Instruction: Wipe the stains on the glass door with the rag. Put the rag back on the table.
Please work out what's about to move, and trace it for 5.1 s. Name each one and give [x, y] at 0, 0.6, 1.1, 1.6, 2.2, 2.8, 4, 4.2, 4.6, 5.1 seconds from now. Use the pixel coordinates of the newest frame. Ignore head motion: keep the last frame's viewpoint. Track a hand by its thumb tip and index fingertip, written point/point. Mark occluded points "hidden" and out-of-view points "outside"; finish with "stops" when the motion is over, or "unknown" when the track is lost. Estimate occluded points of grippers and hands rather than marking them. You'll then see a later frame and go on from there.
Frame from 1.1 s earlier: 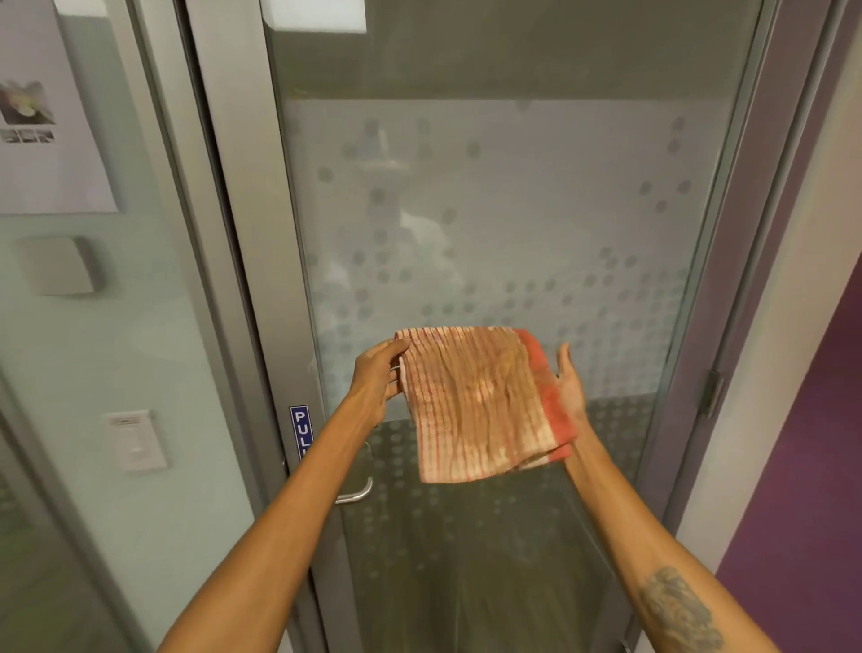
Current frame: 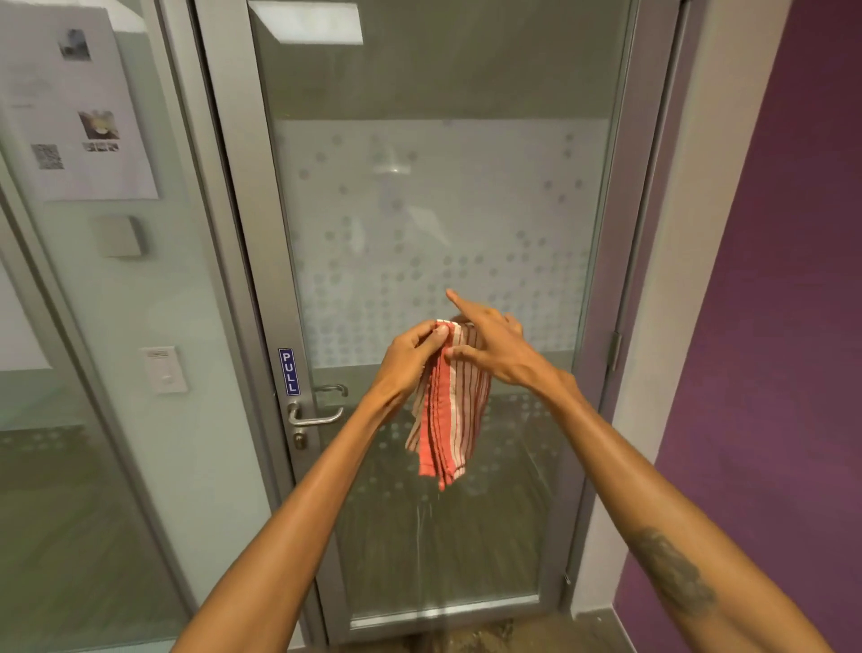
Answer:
red and white striped rag: [450, 401] [479, 351] [451, 334] [452, 344] [350, 397] outside hidden hidden hidden hidden
left hand: [445, 327]/[458, 329] [461, 400]/[457, 369] [402, 337]/[408, 341] [390, 322]/[396, 337] [269, 403]/[279, 404] outside unknown
right hand: [446, 351]/[449, 303] [478, 281]/[500, 293] [509, 285]/[513, 305] [518, 306]/[520, 333] [412, 349]/[415, 376] outside unknown

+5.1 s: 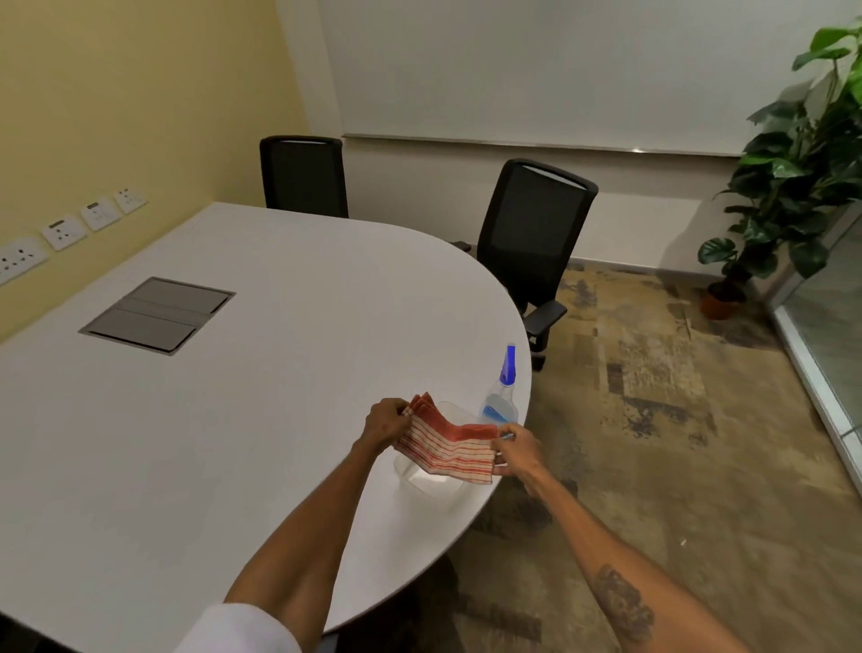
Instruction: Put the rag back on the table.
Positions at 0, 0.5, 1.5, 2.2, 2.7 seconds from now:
red and white striped rag: [450, 444] [437, 458] [434, 462] stops
spray bottle with blue nozzle: [501, 396] [501, 396] [490, 391] [446, 392] [445, 413]
left hand: [413, 410]/[412, 411] [411, 417]/[412, 424] [410, 426]/[407, 429] [403, 432]/[397, 425] [402, 432]/[396, 426]
right hand: [490, 439]/[493, 437] [470, 463]/[476, 460] [493, 378]/[506, 378] [448, 370]/[459, 372] [444, 400]/[457, 397]

